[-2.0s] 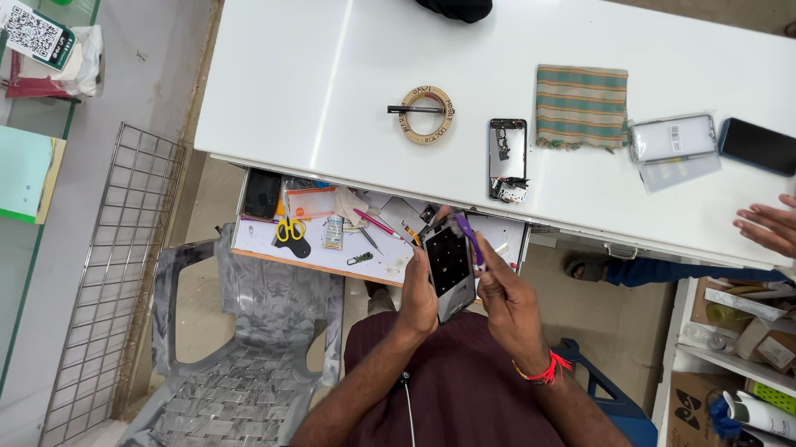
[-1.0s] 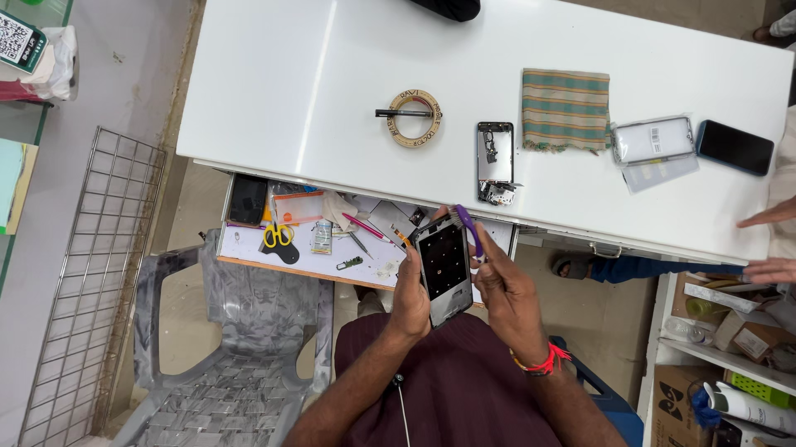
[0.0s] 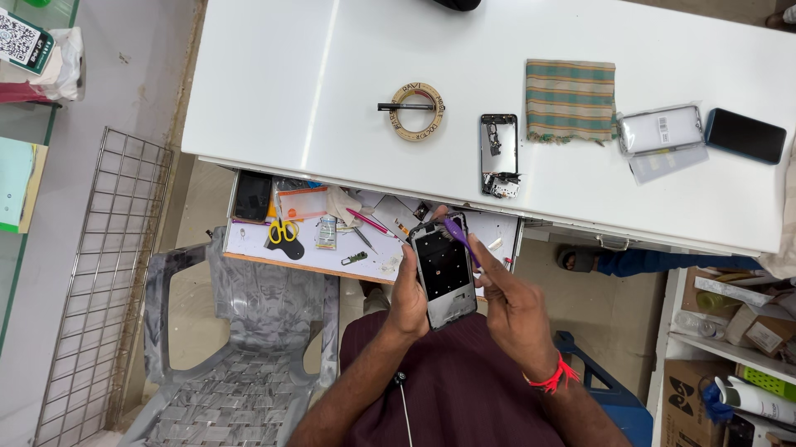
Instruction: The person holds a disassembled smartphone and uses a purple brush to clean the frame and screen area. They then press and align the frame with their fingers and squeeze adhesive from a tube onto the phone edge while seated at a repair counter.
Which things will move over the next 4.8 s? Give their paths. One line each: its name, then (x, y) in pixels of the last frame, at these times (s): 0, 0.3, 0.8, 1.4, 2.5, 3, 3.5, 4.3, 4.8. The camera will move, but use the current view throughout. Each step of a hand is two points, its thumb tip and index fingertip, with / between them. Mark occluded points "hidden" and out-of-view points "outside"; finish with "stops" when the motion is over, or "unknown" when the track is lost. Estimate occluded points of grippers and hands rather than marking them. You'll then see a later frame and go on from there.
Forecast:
disassembled smartphone frame: (444, 272) (447, 273) (428, 256) (409, 237) (428, 256) (436, 276) (463, 290) (431, 249) (449, 268)
purple toothbrush: (464, 243) (462, 236) (456, 244) (469, 286) (411, 287) (559, 255) (561, 284) (458, 317) (513, 278)
white phone battery with green pull tab: hidden hidden hidden hidden hidden hidden hidden (439, 258) (452, 284)
left hand: (402, 243)/(440, 211) (411, 245)/(455, 225) (381, 236)/(416, 197) (346, 232)/(372, 183) (387, 293)/(405, 232) (373, 257)/(429, 205) (397, 262)/(470, 218) (409, 246)/(426, 186) (403, 247)/(477, 210)
right hand: (483, 274)/(475, 236) (484, 271)/(474, 230) (482, 277)/(467, 238) (491, 319)/(477, 286) (445, 309)/(432, 288) (556, 284)/(552, 257) (554, 307)/(545, 287) (442, 292)/(460, 272) (483, 271)/(492, 260)

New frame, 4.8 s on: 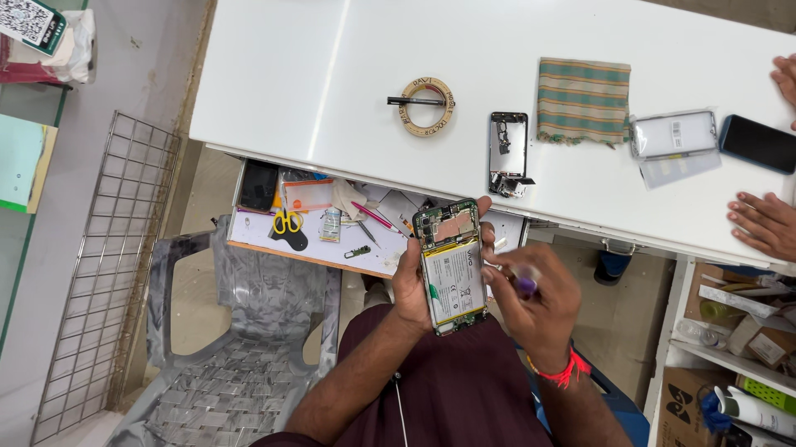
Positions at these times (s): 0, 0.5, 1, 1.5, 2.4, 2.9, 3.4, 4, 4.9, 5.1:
disassembled smartphone frame: (451, 266) (459, 268) (453, 252) (455, 236) (440, 255) (360, 275) (378, 277) (433, 265) (440, 292) (451, 277)
purple toothbrush: (516, 278) (494, 270) (530, 285) (477, 293) (593, 250) (647, 216) (564, 159) (553, 213) (541, 120) (577, 155)
white phone battery with green pull tab: (454, 282) (457, 284) (460, 261) (476, 249) (494, 259) (564, 210) (576, 161) (584, 168) stops
left hand: (406, 242)/(482, 209) (426, 242)/(481, 227) (403, 221)/(480, 195) (449, 253)/(472, 188) (418, 244)/(462, 200) (338, 256)/(375, 226) (370, 257)/(395, 229) (389, 245)/(437, 222) (394, 279)/(436, 247) (396, 264)/(456, 235)
right hand: (486, 270)/(495, 260) (491, 261)/(478, 235) (481, 270)/(494, 261) (481, 287)/(469, 276) (530, 258)/(519, 262) (598, 212)/(596, 221) (567, 173)/(573, 168) (537, 236)/(535, 226) (534, 137)/(539, 131) (554, 173)/(554, 174)

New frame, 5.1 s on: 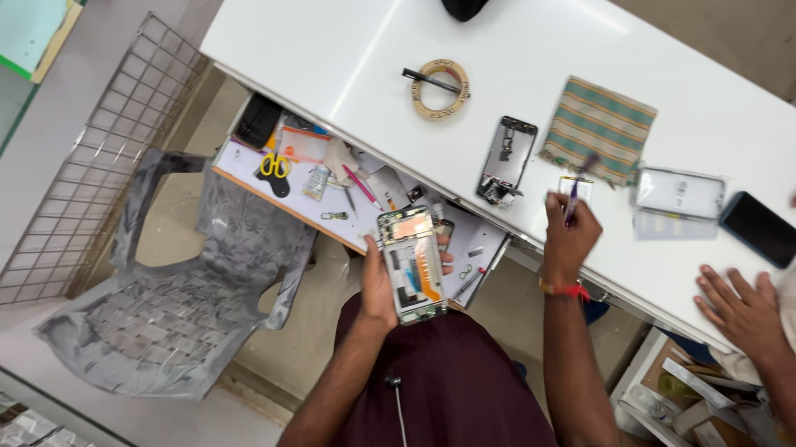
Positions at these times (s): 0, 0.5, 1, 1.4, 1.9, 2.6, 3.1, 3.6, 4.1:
disassembled smartphone frame: (413, 264) (424, 228) (417, 207) (440, 226) (455, 237) (458, 245) (419, 210) (388, 152) (407, 177)
purple toothbrush: (577, 186) (500, 302) (459, 238) (500, 269) (489, 253) (480, 219) (421, 195) (387, 216) (416, 261)
left hand: (364, 235)/(431, 226) (380, 188)/(459, 173) (420, 190)/(421, 168) (410, 181)/(470, 195) (409, 194)/(481, 203) (424, 205)/(485, 222) (381, 178)/(439, 176) (345, 111)/(411, 109) (355, 132)/(417, 124)
right hand: (549, 196)/(550, 198) (496, 316)/(469, 301) (446, 255)/(435, 248) (499, 278)/(489, 253) (487, 289)/(502, 262) (487, 257)/(489, 231) (444, 248)/(441, 209) (419, 268)/(412, 226) (448, 291)/(438, 282)

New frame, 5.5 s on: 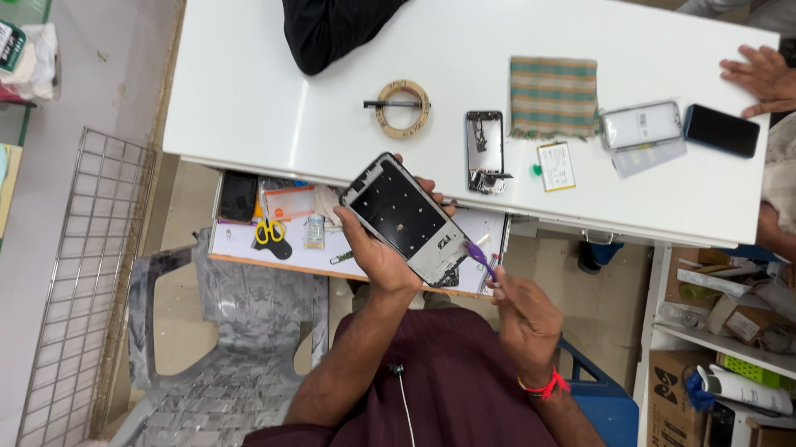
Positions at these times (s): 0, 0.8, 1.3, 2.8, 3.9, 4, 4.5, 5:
disassembled smartphone frame: (405, 220) (408, 226) (445, 248) (443, 249) (443, 248) (446, 250) (390, 225) (429, 248)
purple toothbrush: (483, 262) (455, 228) (467, 195) (456, 213) (437, 240) (447, 233) (431, 286) (424, 259)
left hand: (334, 210)/(396, 162) (346, 212)/(401, 178) (392, 224)/(449, 204) (395, 226)/(437, 187) (395, 225)/(439, 186) (398, 223)/(440, 185) (322, 211)/(353, 168) (371, 237)/(407, 191)
right hand: (501, 288)/(502, 265) (488, 255)/(472, 231) (489, 226)/(482, 198) (483, 243)/(473, 214) (472, 266)/(461, 239) (471, 266)/(460, 240) (480, 310)/(451, 287) (463, 286)/(441, 259)

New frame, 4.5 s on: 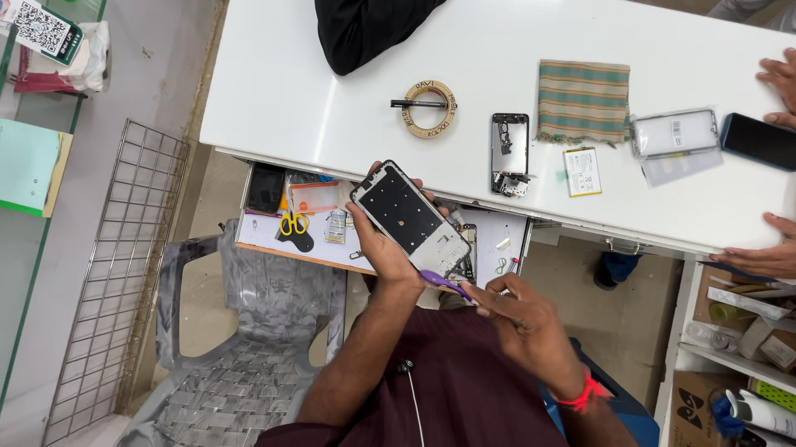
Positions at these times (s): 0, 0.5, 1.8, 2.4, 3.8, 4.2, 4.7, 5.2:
disassembled smartphone frame: (409, 222) (447, 246) (463, 259) (463, 259) (469, 269) (481, 299) (492, 321) (422, 282)
purple toothbrush: (446, 284) (441, 257) (479, 227) (474, 238) (523, 242) (578, 234) (580, 235) (594, 229)
left hand: (345, 205)/(376, 165) (390, 232)/(428, 189) (411, 240)/(454, 200) (412, 241)/(454, 202) (416, 245)/(472, 211) (417, 257)/(494, 237) (430, 290)/(505, 271) unknown
right hand: (495, 311)/(466, 286) (479, 285)/(458, 257) (501, 263)/(495, 233) (502, 269)/(496, 242) (530, 271)/(532, 243) (572, 266)/(582, 234) (575, 267)/(587, 235) (585, 264)/(597, 232)

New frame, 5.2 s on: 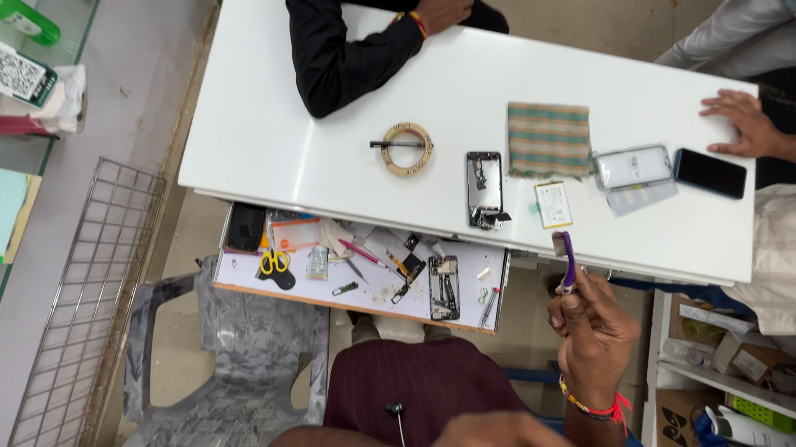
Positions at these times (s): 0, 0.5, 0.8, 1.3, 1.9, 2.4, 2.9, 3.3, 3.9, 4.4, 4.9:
disassembled smartphone frame: (407, 319) (359, 293) (352, 311) (323, 322) (357, 344) (361, 347) (363, 350) (351, 353) (339, 334) (343, 328) (384, 331)
purple toothbrush: (568, 262) (492, 275) (457, 302) (368, 296) (354, 294) (354, 294) (355, 299) (354, 296) (380, 298) (395, 297) (422, 299)
right hand: (563, 295)/(572, 264) (506, 297)/(506, 292) (460, 313)/(463, 303) (387, 309)/(385, 300) (387, 307)/(385, 297) (383, 310)/(385, 299) (382, 309)/(385, 298) (380, 305)/(379, 295) (394, 302)/(387, 291) (407, 301)/(403, 289) (500, 193)/(498, 184)

